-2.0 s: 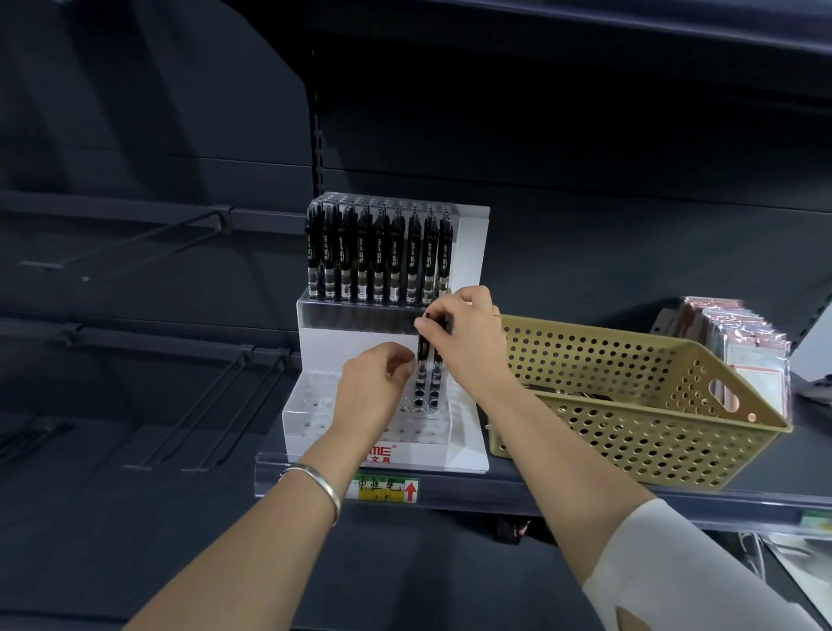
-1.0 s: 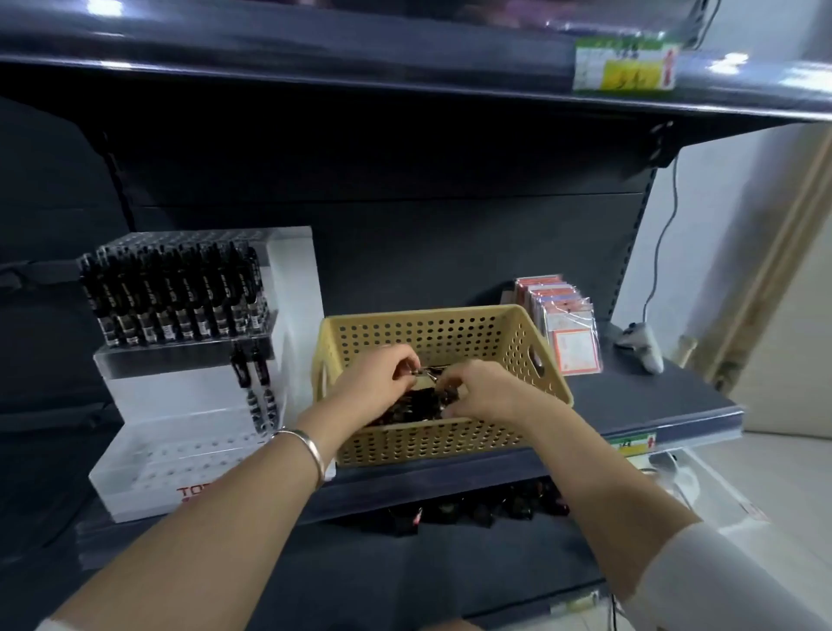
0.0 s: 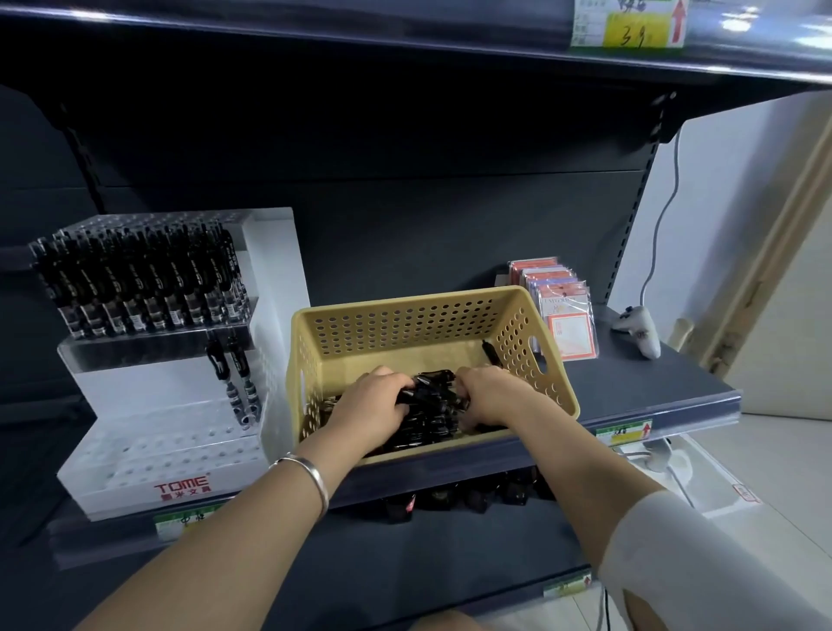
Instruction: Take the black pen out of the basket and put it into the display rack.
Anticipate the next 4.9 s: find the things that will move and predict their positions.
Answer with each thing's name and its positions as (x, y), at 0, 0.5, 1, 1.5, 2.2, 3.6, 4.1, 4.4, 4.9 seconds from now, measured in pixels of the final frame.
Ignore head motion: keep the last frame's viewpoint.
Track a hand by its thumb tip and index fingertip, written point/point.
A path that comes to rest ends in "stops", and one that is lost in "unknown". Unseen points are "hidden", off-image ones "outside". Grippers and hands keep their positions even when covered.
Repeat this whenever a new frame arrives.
bunch of black pens: (429, 401) (429, 401) (429, 401) (422, 404) (418, 387) (418, 325) (311, 292) outside hidden
black pen: hidden hidden hidden hidden hidden hidden (397, 290) (294, 281) (120, 367)
left hand: (405, 397)/(415, 371) (380, 352)/(387, 329) (369, 382)/(382, 341) (403, 405)/(402, 361) (410, 397)/(393, 390) (404, 341)/(392, 335) (374, 314)/(360, 302) (292, 290)/(279, 279) (111, 356)/(99, 339)
right hand: (463, 427)/(460, 392) (469, 376)/(449, 359) (404, 383)/(393, 365) (446, 375)/(430, 371) (457, 357)/(439, 351) (451, 333)/(446, 328) (407, 296)/(401, 291) (336, 264)/(328, 262) (199, 307)/(198, 311)

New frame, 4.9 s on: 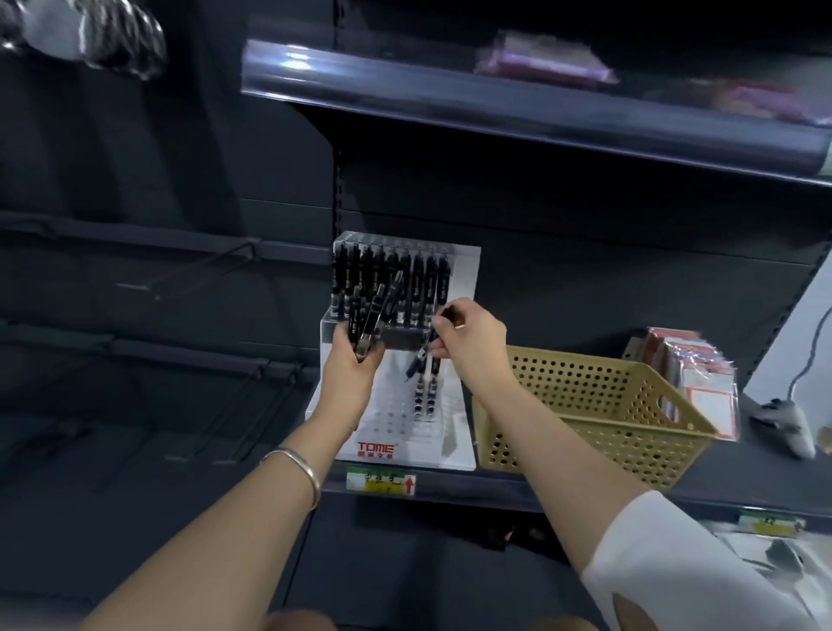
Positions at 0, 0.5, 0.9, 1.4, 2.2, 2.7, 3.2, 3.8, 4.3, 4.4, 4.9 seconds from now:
bunch of black pens: (368, 323) (369, 343) (369, 349) (371, 357) (347, 348) (360, 357) (355, 356) (363, 363) (354, 368) (354, 367) (339, 355)
black pen: (428, 346) (402, 370) (400, 372) (400, 379) stops
black pen: hidden hidden (396, 331) (404, 340) (397, 346) (399, 364) (395, 369) (392, 381) stops
black pen: hidden hidden hidden hidden hidden hidden hidden (371, 375) (377, 365) (377, 362) (385, 348)
left hand: (383, 337)/(372, 322) (380, 355)/(379, 349) (384, 358)/(381, 349) (387, 368)/(389, 366) (367, 355)/(363, 355) (372, 363)/(377, 359) (370, 355)/(368, 351) (381, 357)/(385, 361) (376, 369)/(384, 372) (376, 370)/(383, 372) (358, 360)/(346, 354)
right hand: (440, 315)/(437, 317) (407, 325)/(422, 343) (405, 326)/(414, 334) (421, 330)/(415, 310) (425, 293)/(415, 296) (406, 319)/(406, 322) (396, 326)/(398, 328) (379, 330)/(376, 323) (393, 321)/(387, 318) (383, 319)/(382, 321) (394, 310)/(394, 298)

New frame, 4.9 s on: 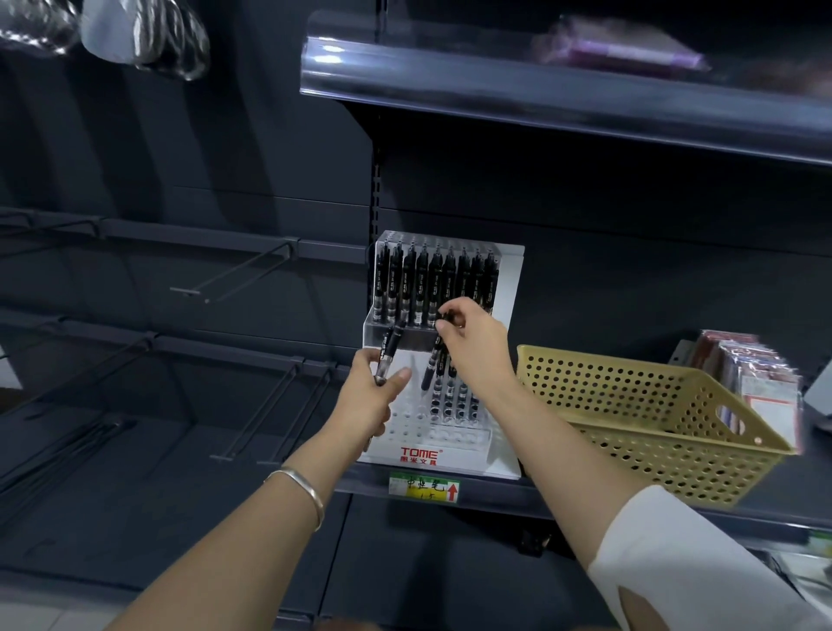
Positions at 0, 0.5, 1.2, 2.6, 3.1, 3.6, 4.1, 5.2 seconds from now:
black pen: (434, 354) (427, 372) stops
black pen: hidden hidden hidden (414, 343) (415, 343) (416, 350) (417, 355) (412, 368)
left hand: (404, 365)/(392, 358) (392, 363)/(395, 367) (393, 363)/(401, 356) (398, 358)/(402, 364) (388, 351)/(394, 362) (380, 353)/(391, 354) (382, 353)/(393, 354) (383, 346)/(394, 353)
right hand: (442, 314)/(440, 301) (427, 337)/(424, 328) (426, 323)/(420, 328) (422, 312)/(424, 306) (431, 303)/(428, 301) (422, 308)/(422, 303) (414, 311)/(417, 308) (411, 330)/(416, 323)

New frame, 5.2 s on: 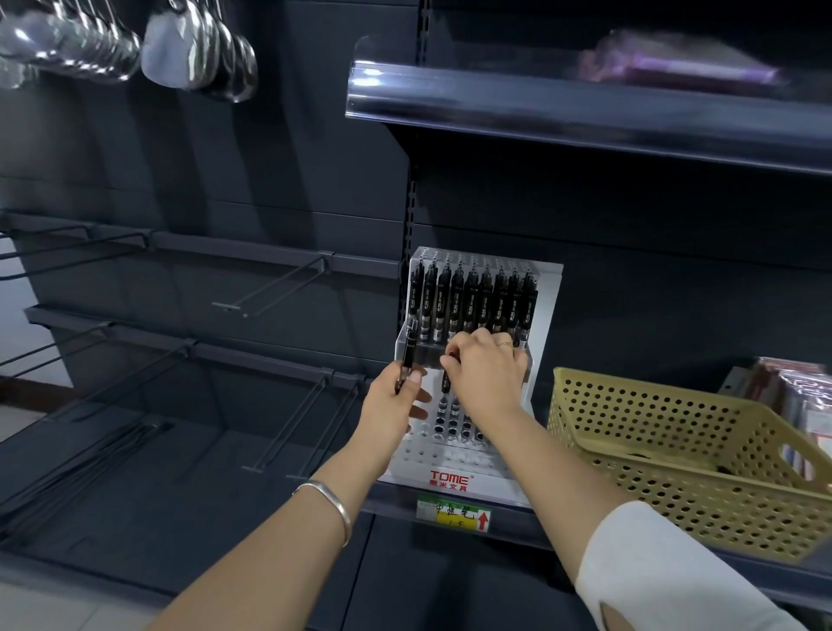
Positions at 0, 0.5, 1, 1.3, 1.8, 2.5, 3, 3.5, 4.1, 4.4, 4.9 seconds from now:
yellow perforated plastic basket: (695, 461) (695, 461) (695, 461) (695, 461) (695, 461) (695, 461) (695, 461) (695, 461) (695, 461) (677, 461) (679, 458)
black pen: (408, 355) (421, 357) (432, 355) (431, 351) (426, 360) (430, 387) stops
bunch of black pens: hidden hidden hidden hidden hidden hidden hidden hidden (657, 457) (633, 459) (647, 477)
left hand: (415, 367)/(426, 373) (430, 367)/(430, 386) (429, 366)/(434, 361) (421, 361)/(436, 359) (407, 360)/(410, 341) (407, 394)/(422, 371) (416, 391)/(426, 370) (541, 393)/(556, 382) (678, 444)/(680, 438) (644, 453)/(639, 441) (653, 479)/(639, 461)
right hand: (444, 350)/(449, 342) (420, 336)/(419, 335) (444, 329)/(435, 326) (435, 334)/(434, 328) (438, 311)/(440, 297) (429, 351)/(428, 338) (432, 347)/(437, 327) (588, 377)/(584, 359) (702, 435)/(682, 424) (686, 446)/(666, 439) (702, 460)/(682, 452)

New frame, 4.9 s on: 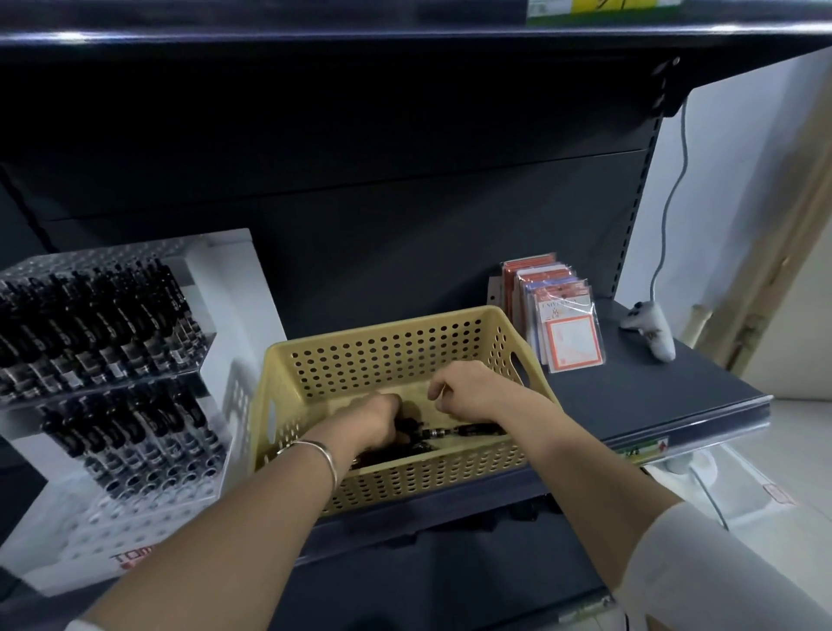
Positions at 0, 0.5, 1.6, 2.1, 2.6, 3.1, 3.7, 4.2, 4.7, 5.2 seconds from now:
bunch of black pens: (403, 431) (405, 428) (409, 394) (404, 414) (413, 428) (413, 415) (398, 361) (366, 323) (332, 302) (176, 380)
left hand: (405, 433)/(399, 415) (403, 434)/(398, 415) (404, 400)/(407, 401) (384, 423)/(396, 406) (411, 454)/(411, 426) (402, 429)/(403, 408) (411, 370)/(404, 343) (392, 326)/(380, 304) (365, 305)/(356, 286) (221, 400)/(216, 368)
right hand: (437, 398)/(426, 393) (441, 396)/(430, 399) (427, 396)/(422, 387) (430, 397)/(426, 409) (445, 363)/(445, 382) (445, 363)/(446, 383) (435, 364)/(424, 364) (397, 332)/(382, 320) (368, 276)/(355, 279) (219, 329)/(217, 328)

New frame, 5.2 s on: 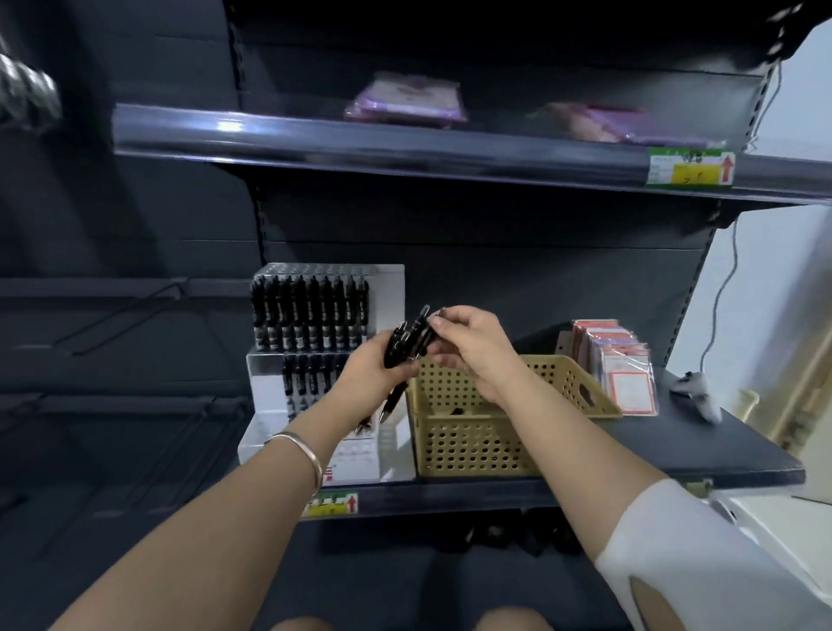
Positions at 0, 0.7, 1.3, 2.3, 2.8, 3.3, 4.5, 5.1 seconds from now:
bunch of black pens: (403, 346) (228, 369) (225, 371) (223, 375) (207, 372) (207, 385) (213, 393) (246, 379)
black pen: (419, 349) (269, 374) (264, 386) (263, 394) (263, 394) (263, 394) hidden hidden
black pen: hidden hidden hidden (252, 370) (250, 380) (261, 385) (273, 402) (273, 402)
black pen: hidden hidden hidden hidden hidden hidden (229, 378) (308, 371)
left hand: (422, 364)/(418, 345) (244, 377)/(237, 371) (236, 373)/(239, 369) (237, 378)/(240, 375) (224, 373)/(225, 375) (220, 389)/(221, 395) (228, 392)/(233, 388) (263, 370)/(270, 377)
right hand: (431, 321)/(424, 321) (286, 342)/(290, 340) (255, 363)/(280, 357) (247, 347)/(246, 345) (243, 342)/(243, 333) (249, 349)/(248, 342) (219, 355)/(221, 344) (301, 321)/(302, 325)

